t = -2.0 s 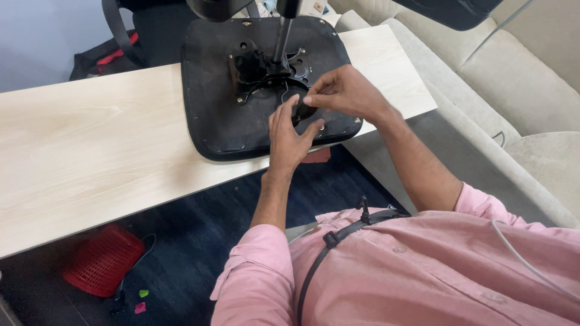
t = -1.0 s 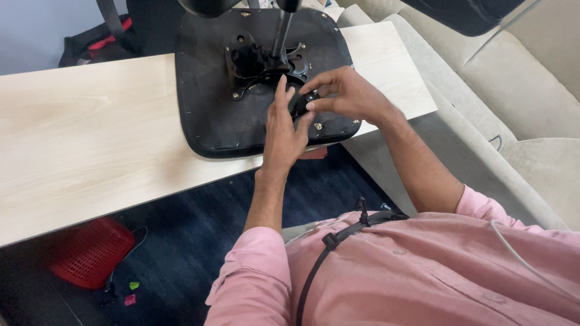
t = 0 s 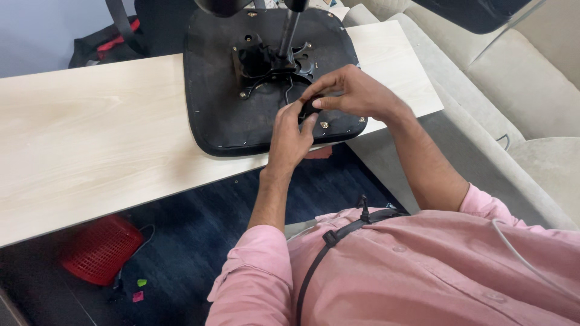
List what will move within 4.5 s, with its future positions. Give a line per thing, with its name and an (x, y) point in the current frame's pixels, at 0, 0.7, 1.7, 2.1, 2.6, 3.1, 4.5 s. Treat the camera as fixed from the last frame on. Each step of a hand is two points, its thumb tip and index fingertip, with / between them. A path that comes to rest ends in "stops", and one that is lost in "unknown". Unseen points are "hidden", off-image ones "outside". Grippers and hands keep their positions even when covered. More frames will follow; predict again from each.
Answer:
left hand: (320, 114)/(313, 96) (317, 109)/(308, 98) (318, 113)/(298, 93) (313, 109)/(292, 81) (318, 110)/(294, 79) (324, 116)/(301, 94) (327, 117)/(309, 94)
right hand: (311, 107)/(303, 96) (306, 106)/(299, 93) (310, 102)/(313, 92) (304, 106)/(300, 85) (308, 103)/(302, 94) (315, 96)/(323, 94) (319, 109)/(315, 91)

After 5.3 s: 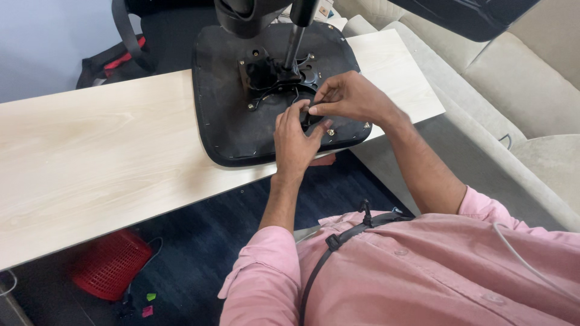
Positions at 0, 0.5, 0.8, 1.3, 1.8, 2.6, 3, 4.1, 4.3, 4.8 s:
left hand: (328, 126)/(307, 107) (316, 121)/(294, 91) (322, 125)/(302, 109) (322, 116)/(307, 107) (321, 120)/(305, 101) (325, 124)/(304, 101) (324, 119)/(304, 99) (329, 123)/(300, 95) (321, 116)/(305, 101) (325, 119)/(305, 100)
right hand: (317, 114)/(321, 104) (312, 121)/(308, 97) (314, 111)/(318, 104) (316, 120)/(306, 105) (314, 113)/(305, 102) (319, 114)/(319, 104) (314, 109)/(313, 100) (314, 110)/(317, 103) (315, 111)/(303, 98) (317, 114)/(313, 101)

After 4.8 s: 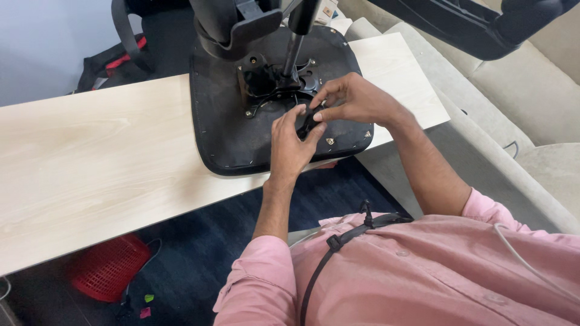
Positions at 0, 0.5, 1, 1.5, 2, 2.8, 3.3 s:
left hand: (324, 126)/(303, 107) (324, 130)/(305, 116) (319, 123)/(308, 107) (324, 128)/(310, 108) (321, 130)/(301, 113) (321, 130)/(298, 112) (318, 120)/(297, 95)

